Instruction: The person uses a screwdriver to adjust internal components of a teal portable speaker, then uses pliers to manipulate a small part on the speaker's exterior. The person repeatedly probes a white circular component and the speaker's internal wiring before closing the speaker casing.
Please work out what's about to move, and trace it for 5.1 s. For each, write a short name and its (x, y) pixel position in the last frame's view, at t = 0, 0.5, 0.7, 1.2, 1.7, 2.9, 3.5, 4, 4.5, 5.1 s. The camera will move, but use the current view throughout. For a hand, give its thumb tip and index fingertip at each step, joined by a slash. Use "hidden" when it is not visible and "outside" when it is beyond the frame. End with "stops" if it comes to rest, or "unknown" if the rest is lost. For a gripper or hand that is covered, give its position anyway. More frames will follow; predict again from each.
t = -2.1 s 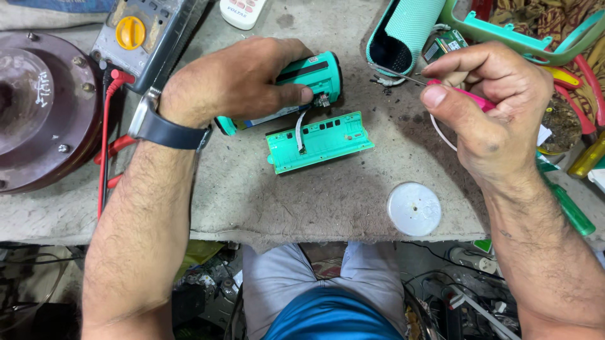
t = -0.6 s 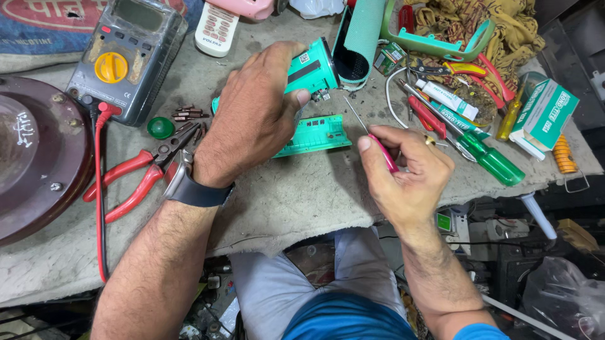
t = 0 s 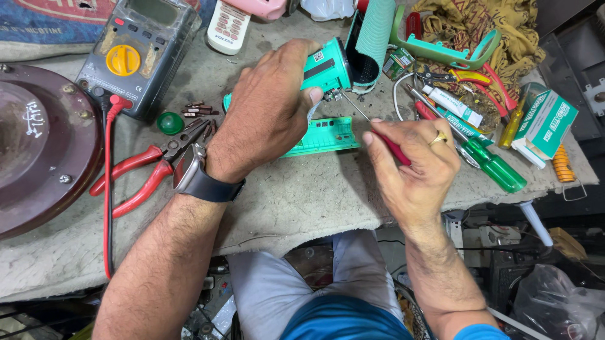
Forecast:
pink-handled screwdriver: (377, 133) (404, 104) (396, 102) (391, 98) (389, 98) (394, 97) (391, 96) (390, 97) (391, 100) (382, 108)
left hand: (316, 94)/(314, 51) (314, 92)/(315, 49) (316, 91)/(317, 50) (315, 89)/(316, 49) (315, 90)/(317, 50) (316, 86)/(318, 43) stops
right hand: (368, 137)/(377, 125) (392, 109)/(400, 99) (385, 111)/(391, 98) (379, 109)/(383, 95) (377, 107)/(383, 98) (381, 103)/(390, 95) (382, 104)/(386, 93) (383, 106)/(386, 95) (384, 108)/(389, 98) (388, 124)/(376, 111)

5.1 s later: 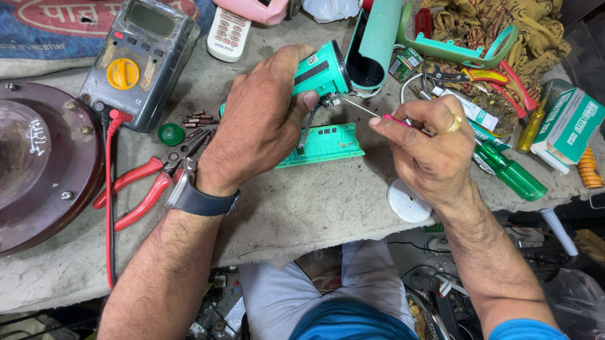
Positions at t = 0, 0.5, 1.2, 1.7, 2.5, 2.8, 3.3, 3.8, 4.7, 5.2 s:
pink-handled screwdriver: (384, 118) (388, 120) (385, 120) (385, 122) (384, 119) (383, 120) (381, 123) (378, 123) (382, 112) (382, 101)
left hand: (312, 98)/(312, 52) (312, 96)/(311, 51) (310, 97)/(310, 53) (311, 98)/(310, 51) (311, 97)/(313, 54) (311, 97)/(309, 55) (311, 98)/(313, 55) (310, 99)/(308, 54) (309, 101)/(305, 57) (306, 101)/(301, 58)
right hand: (391, 133)/(376, 122) (395, 140)/(379, 125) (381, 132)/(376, 123) (378, 130)/(378, 122) (377, 130)/(378, 122) (377, 129)/(378, 122) (372, 132)/(374, 126) (370, 131)/(371, 126) (376, 123)/(377, 115) (375, 109)/(383, 95)

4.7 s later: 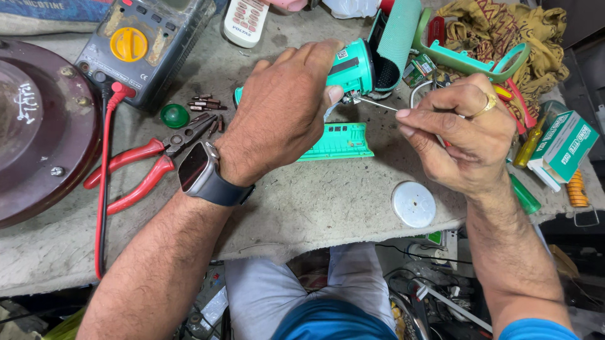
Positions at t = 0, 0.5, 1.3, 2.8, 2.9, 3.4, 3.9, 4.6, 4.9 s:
pink-handled screwdriver: (407, 112) (406, 102) (400, 98) (400, 95) (400, 96) (401, 93) (399, 94) (406, 98) (416, 103)
right hand: (399, 123)/(404, 115) (398, 110)/(410, 96) (391, 103)/(398, 97) (398, 99)/(402, 97) (397, 98)/(401, 97) (398, 92)/(400, 97) (395, 93)/(396, 98) (400, 105)/(412, 93) (412, 111)/(437, 94)

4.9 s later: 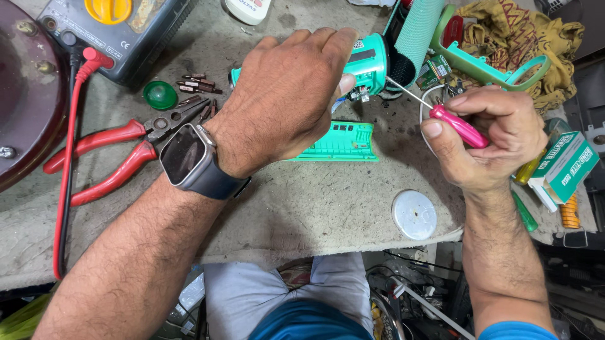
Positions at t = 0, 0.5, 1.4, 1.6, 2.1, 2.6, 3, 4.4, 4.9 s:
teal portable speaker body: (314, 73) (313, 82) (307, 82) (305, 81) (303, 82) (303, 81) (302, 82) (320, 88) (318, 95)
pink-handled screwdriver: (437, 111) (457, 79) (445, 75) (457, 77) (447, 59) (403, 74) (394, 74) (566, 83) hidden
left hand: (343, 86)/(346, 37) (339, 88)/(333, 64) (342, 77)/(319, 69) (342, 69)/(319, 67) (349, 59)/(311, 75) (340, 67)/(308, 78) (338, 71)/(307, 77) (354, 76)/(325, 79) (360, 73)/(330, 74)
right hand: (431, 120)/(461, 103) (466, 82)/(469, 78) (451, 63)/(452, 74) (469, 60)/(468, 71) (404, 83)/(429, 67) (374, 97)/(392, 80) (367, 97)/(383, 79) (506, 104)/(570, 91) (543, 220)/(574, 213)

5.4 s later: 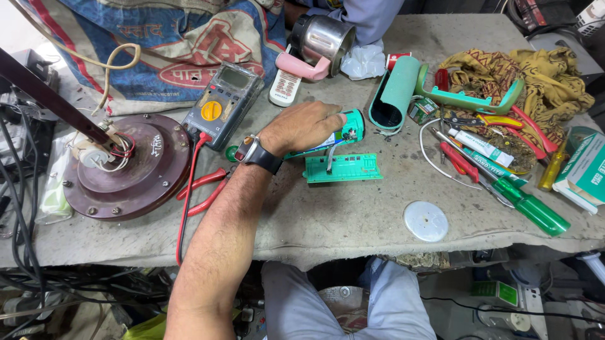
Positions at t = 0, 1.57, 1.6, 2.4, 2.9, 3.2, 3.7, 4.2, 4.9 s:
teal portable speaker body: (323, 134) (323, 134) (324, 134) (317, 132) (313, 142) (312, 141) (313, 141) (317, 144) (318, 143)
pink-handled screwdriver: hidden hidden hidden (423, 173) (394, 134) (397, 139) (399, 153) (373, 98) (362, 117)
left hand: (345, 117)/(339, 118) (341, 119)/(330, 129) (341, 119)/(329, 130) (329, 120)/(319, 124) (323, 120)/(315, 124) (322, 118)/(312, 125) (320, 118)/(311, 127) (322, 131)/(314, 130) (323, 131)/(314, 129)

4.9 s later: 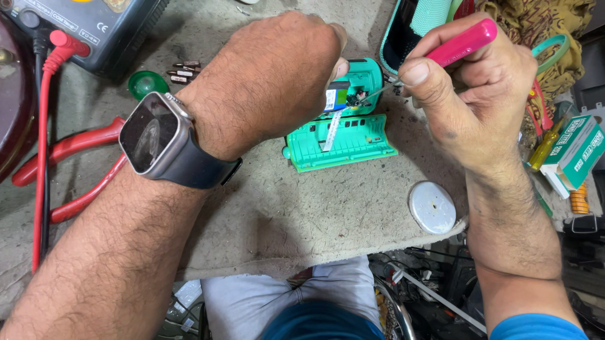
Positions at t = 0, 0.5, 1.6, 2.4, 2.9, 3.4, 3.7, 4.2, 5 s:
pink-handled screwdriver: (426, 63) (423, 72) (420, 65) (421, 66) (415, 71) (420, 69) (417, 71) (466, 58) (544, 166)
left hand: (335, 73)/(316, 64) (336, 74)/(316, 66) (334, 75)/(315, 65) (337, 73)/(319, 63) (339, 73)/(319, 62) (340, 72)/(319, 61) (340, 71)/(319, 62) (342, 64)/(325, 46) (355, 67)/(313, 70)
right hand: (410, 64)/(424, 65) (399, 77)/(419, 73) (403, 67)/(418, 66) (399, 69)/(416, 65) (405, 75)/(416, 70) (404, 71)/(418, 69) (403, 74)/(418, 71) (452, 58)/(454, 55) (532, 171)/(566, 170)

